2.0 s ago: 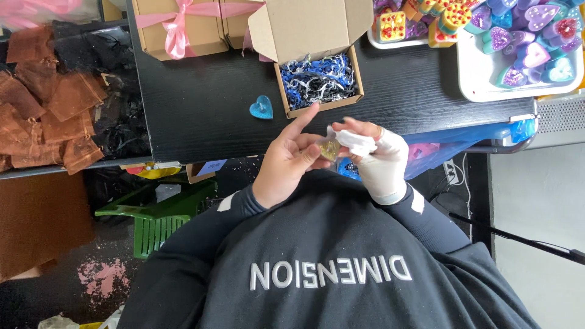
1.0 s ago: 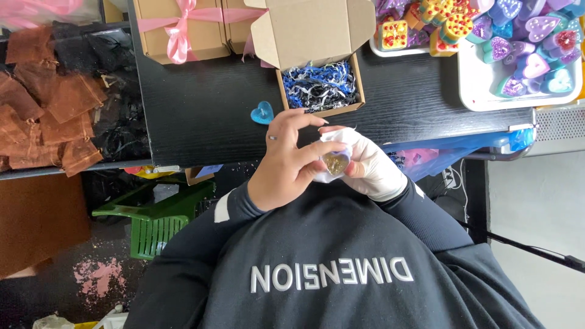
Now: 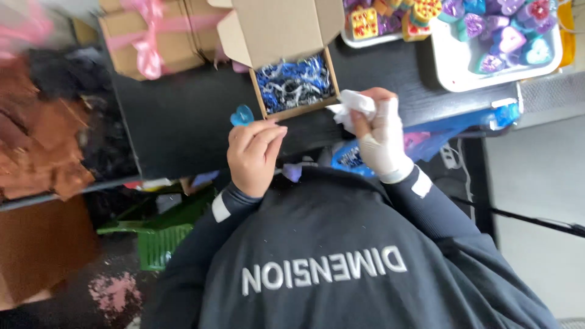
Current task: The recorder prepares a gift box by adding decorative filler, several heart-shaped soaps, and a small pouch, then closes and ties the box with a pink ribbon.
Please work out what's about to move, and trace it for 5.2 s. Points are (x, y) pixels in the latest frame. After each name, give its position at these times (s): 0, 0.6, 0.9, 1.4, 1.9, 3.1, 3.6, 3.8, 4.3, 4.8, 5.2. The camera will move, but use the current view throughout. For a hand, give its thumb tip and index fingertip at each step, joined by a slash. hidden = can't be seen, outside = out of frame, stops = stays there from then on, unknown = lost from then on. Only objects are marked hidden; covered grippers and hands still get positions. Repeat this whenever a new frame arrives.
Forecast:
white wipe: (352, 107) (410, 69) (414, 59) (412, 61) (412, 65) (412, 65) (383, 100) (335, 115) (348, 131) (320, 162) (326, 128)
lilac heart candle with red top: (539, 11) (539, 11) (539, 11) hidden hidden (328, 158) (316, 143) (324, 137) (331, 141) (299, 133) (329, 152)
left hand: (283, 133)/(280, 130) (280, 137)/(275, 137) (281, 135)/(277, 135) (288, 138)/(284, 136) (287, 136)/(284, 134) (323, 170)/(337, 136) (318, 157)/(319, 125) (329, 149)/(324, 120) (332, 159)/(325, 125) (309, 139)/(289, 124) (330, 166)/(320, 135)
right hand: (356, 110)/(366, 95) (412, 87)/(407, 83) (392, 86)/(406, 65) (395, 84)/(413, 56) (519, 31)/(541, 24) (377, 109)/(376, 75) (393, 103)/(395, 88) (347, 127)/(352, 101) (343, 146)/(352, 130) (324, 159)/(318, 154) (350, 145)/(323, 111)

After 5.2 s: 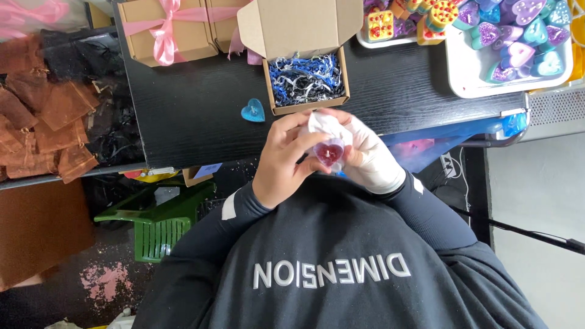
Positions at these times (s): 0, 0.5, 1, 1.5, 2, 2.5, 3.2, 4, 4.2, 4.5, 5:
white wipe: (327, 128) (354, 166) (363, 169) (418, 66) hidden hidden (365, 60) stops
lilac heart candle with red top: (329, 153) (345, 154) (339, 175) (227, 139) (204, 132) (192, 119) stops
brown organza pouch: hidden hidden hidden hidden hidden hidden hidden hidden hidden (45, 96) (210, 146)
brown organza pouch: hidden hidden hidden hidden hidden hidden hidden hidden hidden (24, 101) (206, 177)
left hand: (330, 166)/(321, 135) (341, 177)/(340, 136) (343, 184)/(330, 158) (247, 144)/(217, 134) (226, 138)/(201, 118) (216, 135)/(198, 109) (83, 107)/(54, 90) (98, 109)/(63, 101) (76, 106)/(68, 107) (35, 118)/(32, 110) (193, 153)/(188, 160)
right hand: (351, 146)/(325, 111) (362, 147)/(323, 125) (350, 165)/(337, 142) (430, 78)/(442, 68) unknown

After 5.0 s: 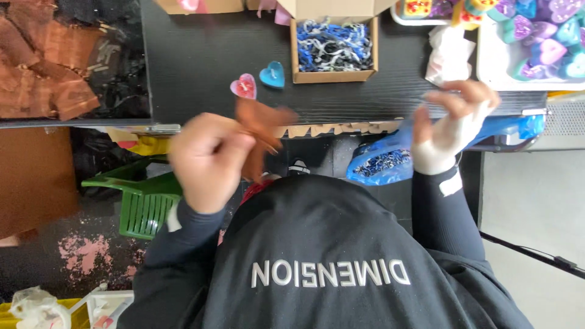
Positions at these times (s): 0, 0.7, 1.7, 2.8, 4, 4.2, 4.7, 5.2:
blue heart candle: (271, 75) (271, 75) (271, 75) (271, 75) (299, 106) (304, 111) (359, 132) (334, 126)
brown organza pouch: (263, 123) (327, 183) (317, 191) (270, 167) (244, 148) (267, 148) (338, 130) (333, 127)
brown organza pouch: (254, 155) (304, 184) (281, 185) (237, 144) hidden hidden hidden hidden
left hand: (246, 128)/(237, 136) (327, 153)/(319, 161) (297, 167)/(289, 159) (239, 120)/(241, 121) (250, 155)/(237, 131) (278, 159)/(263, 131) (333, 150)/(333, 115) (334, 143)/(328, 114)
right hand: (425, 103)/(436, 94) (329, 173)/(341, 155) (316, 161)/(319, 159) (280, 181)/(288, 172) (277, 99)/(258, 68) (293, 132)/(301, 91) (350, 153)/(359, 115) (330, 153)/(339, 102)

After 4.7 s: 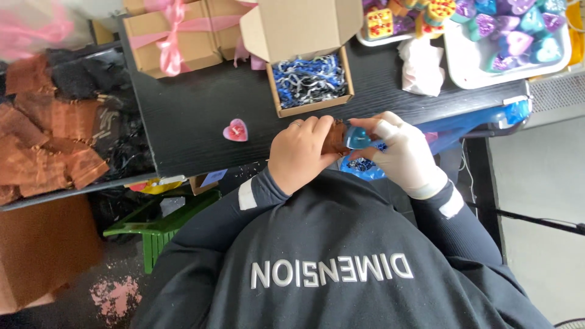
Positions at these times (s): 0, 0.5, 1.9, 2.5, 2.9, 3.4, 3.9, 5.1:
blue heart candle: (356, 137) (332, 136) hidden (313, 135) (314, 134) (320, 138) (306, 80) hidden
brown organza pouch: (336, 138) (333, 136) (323, 144) (317, 129) (317, 129) (324, 133) (310, 78) (299, 90)
left hand: (335, 157)/(329, 125) (335, 150)/(324, 125) (335, 123)/(340, 100) (302, 105)/(299, 104) (298, 111)/(296, 109) (304, 123)/(297, 101) (294, 121)/(289, 106) (302, 111)/(288, 100)
right hand: (352, 158)/(354, 121) (333, 161)/(332, 113) (345, 143)/(326, 139) (351, 134)/(358, 110) (354, 135)/(354, 106) (336, 130)/(343, 121) (321, 71)/(335, 48) (311, 86)/(309, 78)

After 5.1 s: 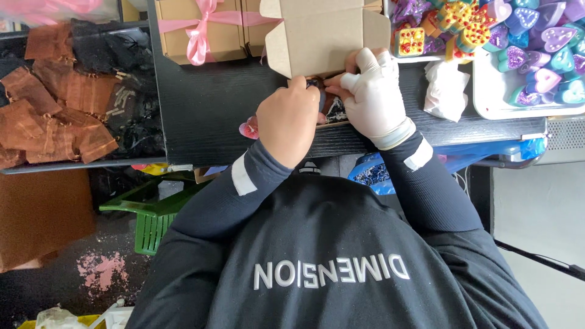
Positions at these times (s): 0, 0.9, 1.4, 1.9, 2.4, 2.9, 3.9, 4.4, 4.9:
lilac heart candle with red top: (250, 129) (254, 121) (341, 162) (378, 175) (352, 176) (369, 152) (370, 158) (401, 143) (395, 141)
brown organza pouch: hidden hidden (318, 169) (321, 160) (325, 162) (332, 163) (338, 168) (356, 145) (361, 150)
left hand: (322, 115)/(309, 103) (271, 136)/(252, 111) (336, 188)/(342, 132) (324, 140)/(318, 88) (329, 148)/(325, 110) (325, 171)/(335, 134) (344, 199)/(346, 120) (357, 159)/(362, 127) (359, 167)/(366, 126)
right hand: (334, 91)/(334, 83) (379, 126)/(372, 130) (341, 182)/(330, 139) (380, 191)/(357, 161) (355, 197)/(334, 164) (366, 170)/(359, 138) (363, 181)/(363, 141) (383, 160)/(396, 128) (383, 157)/(393, 124)

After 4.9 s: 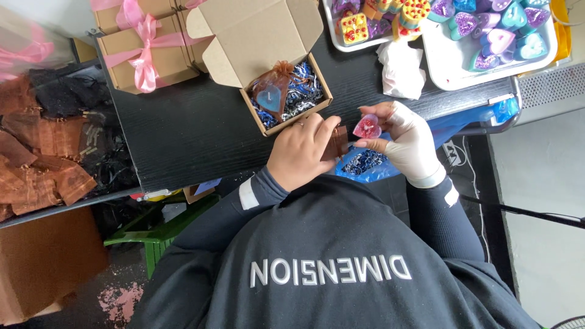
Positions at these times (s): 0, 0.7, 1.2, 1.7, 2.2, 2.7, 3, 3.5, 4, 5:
lilac heart candle with red top: (367, 128) (352, 137) (334, 134) hidden hidden hidden hidden hidden (339, 136) (355, 130)
brown organza pouch: (336, 143) (331, 141) (332, 135) (328, 134) (333, 129) (335, 128) (337, 128) (337, 129) (344, 134) (356, 126)
left hand: (339, 160)/(335, 118) (339, 159)/(331, 120) (341, 149)/(331, 116) (337, 145)/(331, 103) (337, 140)/(342, 102) (340, 143)/(339, 102) (343, 143)/(337, 101) (343, 144)/(337, 102) (348, 165)/(329, 97) (279, 126)/(271, 115)
right hand: (360, 145)/(364, 111) (345, 161)/(348, 122) (336, 153)/(342, 114) (337, 143)/(331, 114) (340, 135)/(345, 100) (345, 140)/(359, 108) (357, 137)/(366, 116) (346, 137)/(357, 114) (392, 142)/(400, 137) (367, 118)/(366, 110)

